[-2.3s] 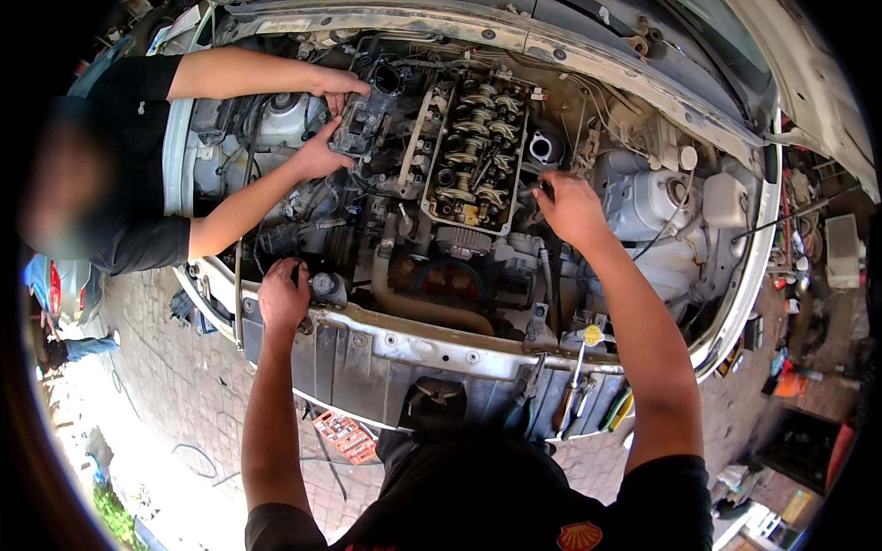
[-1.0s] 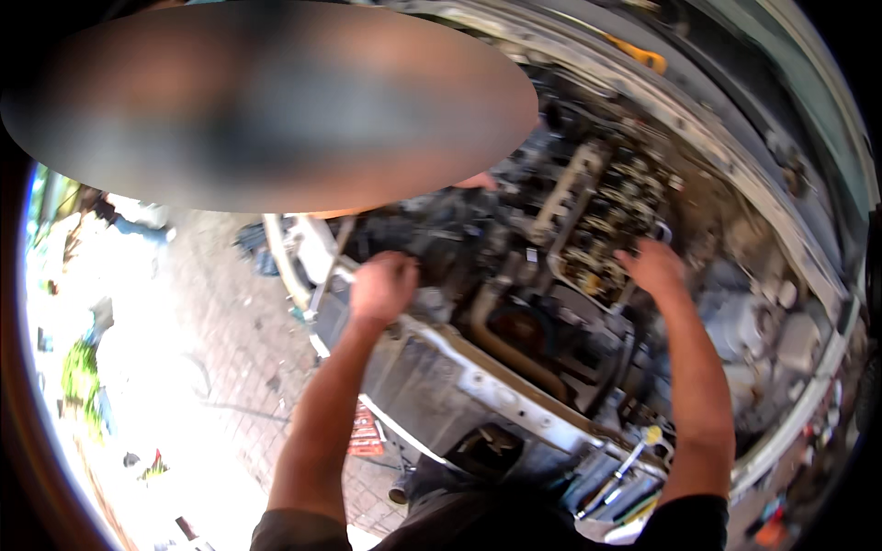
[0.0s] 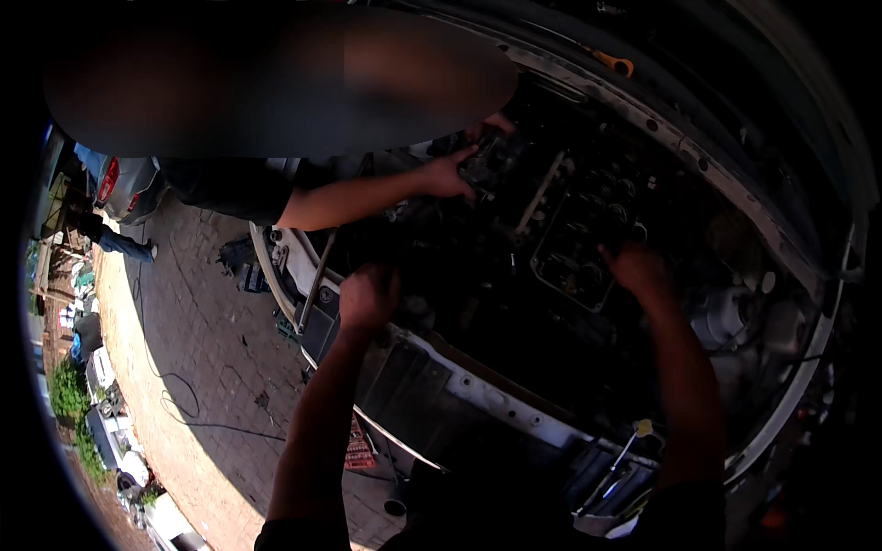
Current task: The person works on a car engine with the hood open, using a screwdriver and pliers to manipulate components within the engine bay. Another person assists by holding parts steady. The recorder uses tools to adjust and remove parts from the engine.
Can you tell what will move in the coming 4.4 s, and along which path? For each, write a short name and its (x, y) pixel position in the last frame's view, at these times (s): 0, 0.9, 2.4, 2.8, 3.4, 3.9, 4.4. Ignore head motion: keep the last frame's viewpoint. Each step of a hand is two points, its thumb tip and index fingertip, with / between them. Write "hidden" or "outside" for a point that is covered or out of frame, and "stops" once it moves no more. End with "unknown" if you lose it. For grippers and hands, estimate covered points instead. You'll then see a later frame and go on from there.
dark metal socket bit: hidden hidden hidden (620, 222) (594, 224) (576, 225) (575, 225)
right hand: (606, 252)/(623, 255) (603, 257)/(619, 255) (606, 254)/(614, 245) (603, 225)/(613, 217) (567, 231)/(584, 233) (579, 240)/(582, 227) (577, 237)/(577, 228)

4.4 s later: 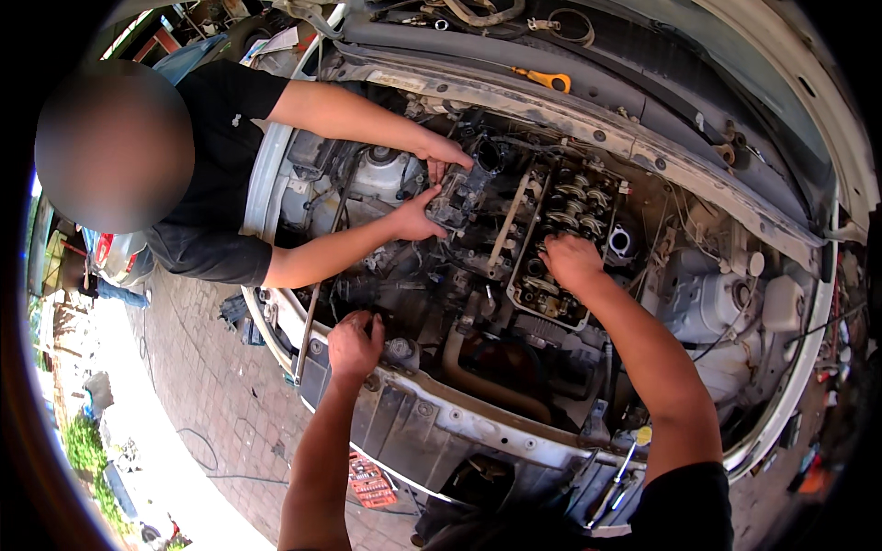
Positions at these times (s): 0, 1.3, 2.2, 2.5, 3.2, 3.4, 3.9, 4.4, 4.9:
teal-handled long-nose pliers: (579, 481) (579, 481) (579, 481) (579, 481) (582, 478) (590, 467) (619, 390) (651, 297) (611, 275)
dark metal socket bit: (543, 248) (572, 236) (601, 493) (601, 496) stops
left hand: (377, 317)/(372, 323) (366, 322)/(360, 332) (385, 304)/(378, 302) (393, 304)/(387, 300) (393, 309)/(385, 312) (387, 312)/(381, 316) (380, 313)/(373, 319) (377, 312)/(368, 320) (372, 315)/(362, 321)
right hand: (549, 257)/(549, 248) (569, 244)/(569, 226) (592, 496)/(607, 498) (584, 498)/(597, 505) (583, 497)/(586, 492) (591, 474)/(581, 464) (609, 426)/(616, 412) (643, 336)/(636, 314) (624, 302)/(625, 296)

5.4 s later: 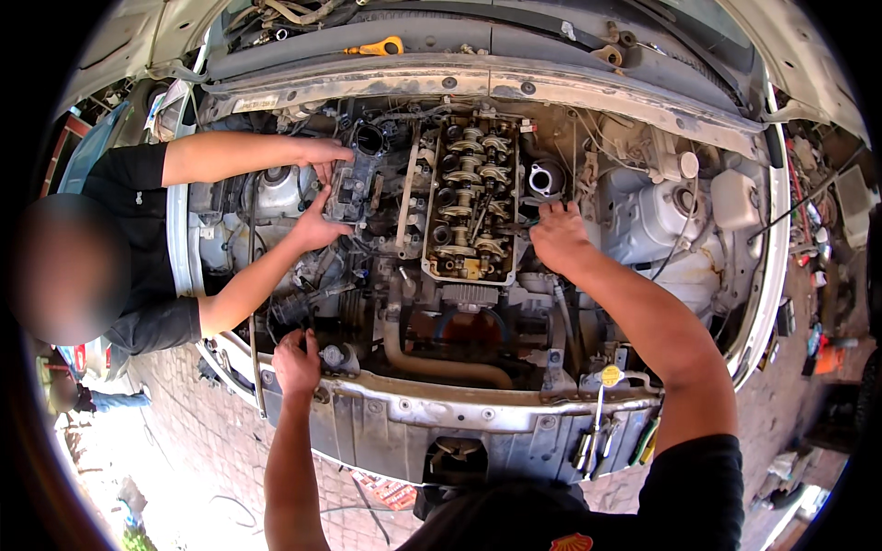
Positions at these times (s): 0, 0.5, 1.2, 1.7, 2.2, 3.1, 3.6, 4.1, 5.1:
teal-handled long-nose pliers: (528, 215) (527, 216) (527, 228) (527, 229) (516, 217) (526, 231) (514, 227) (518, 230) (510, 185)
right hand: (546, 242)/(547, 236) (550, 238)/(549, 231) (547, 244)/(548, 242) (544, 243)/(546, 240) (541, 223)/(542, 218) (555, 258)/(552, 247) (546, 241)/(542, 227) (545, 246)/(544, 235) (534, 191)/(536, 189)

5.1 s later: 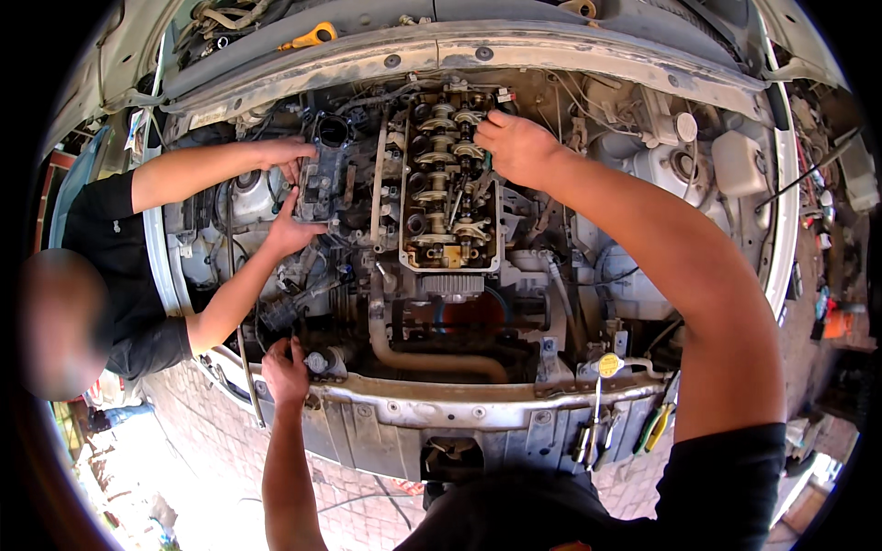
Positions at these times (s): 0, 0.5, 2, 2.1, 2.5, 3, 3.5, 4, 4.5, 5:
teal-handled long-nose pliers: (487, 158) (542, 392) (412, 355) (414, 354) (408, 360) stops
dark metal socket bit: (582, 445) hidden (534, 226) (526, 214) (483, 195) (462, 189) (464, 178) stops
left hand: (292, 337)/(292, 351) (276, 333)/(275, 336) (396, 370)/(386, 335) (398, 371)/(390, 335) (392, 378)/(382, 341) (390, 374)/(380, 343) (390, 376)/(381, 341) (390, 380)/(380, 344) stops
right hand: (513, 163)/(516, 160) (553, 430)/(549, 414) (531, 244)/(538, 221) (522, 222)/(528, 201) (480, 204)/(485, 186) (480, 200)/(481, 195) (461, 199)/(477, 189) (472, 209)/(486, 201) (484, 200)/(483, 195) (467, 201)/(479, 185)

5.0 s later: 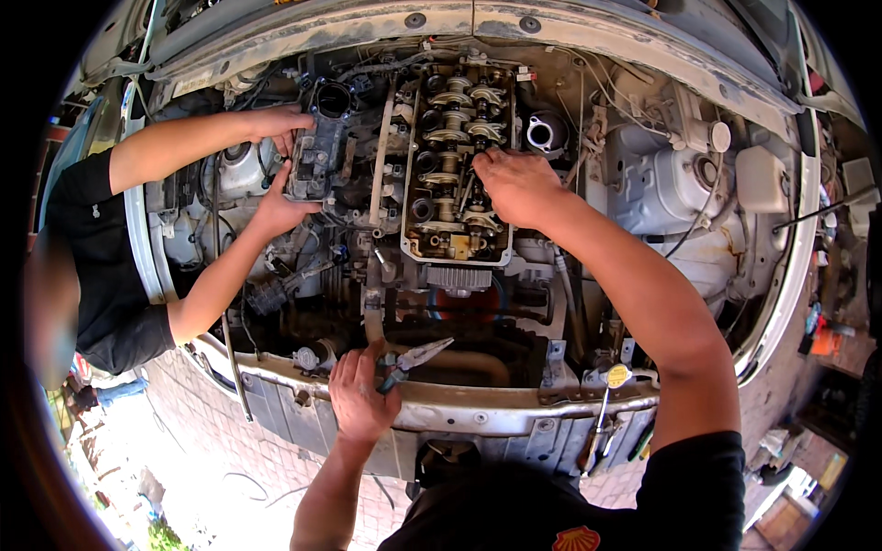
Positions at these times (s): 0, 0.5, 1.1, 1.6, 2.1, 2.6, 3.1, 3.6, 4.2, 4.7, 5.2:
teal-handled long-nose pliers: (407, 362) (406, 363) (407, 364) (409, 364) (410, 365) (420, 375) (422, 374) (424, 370) (543, 306) (560, 224) (527, 192)
dark metal socket bit: (481, 161) (483, 165) (485, 171) (495, 182) (429, 160) (432, 169) hidden hidden (433, 186) stops
left hand: (387, 383)/(379, 341) (386, 377)/(378, 340) (386, 383)/(378, 340) (387, 384)/(379, 340) (387, 383)/(379, 341) (400, 388)/(388, 344) (401, 385)/(390, 343) (402, 384)/(390, 342) (529, 347)/(511, 277) (373, 351)/(364, 337) (373, 354)/(367, 361)
right hand: (480, 188)/(493, 171) (482, 198)/(502, 182) (489, 195)/(494, 173) (494, 190)/(494, 171) (432, 179)/(441, 158) (435, 193)/(450, 172) (431, 185)/(464, 182) (438, 177)/(469, 165) (507, 364)/(498, 329) (584, 247)/(574, 224) (555, 210)/(554, 196)

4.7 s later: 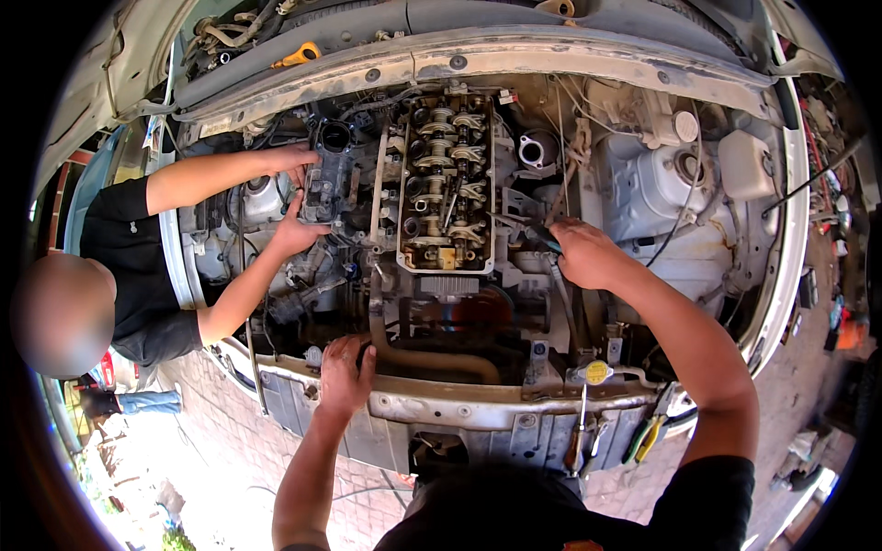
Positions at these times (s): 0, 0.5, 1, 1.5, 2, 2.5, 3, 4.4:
teal-handled long-nose pliers: (540, 233) (511, 206) (508, 208) (509, 214) (511, 209) (527, 186) (523, 179) (503, 165)
long cylinder head bolt: hidden hidden hidden hidden hidden (469, 180) (459, 184) (461, 196)
left hand: (375, 352)/(368, 339) (374, 354)/(369, 361) stops
right hand: (564, 252)/(555, 232) (537, 221)/(537, 208) (532, 222)/(535, 216) (548, 239)/(544, 228) (550, 234)/(547, 225) (551, 220)/(559, 212) (536, 214)/(539, 213) (523, 190)/(530, 172)

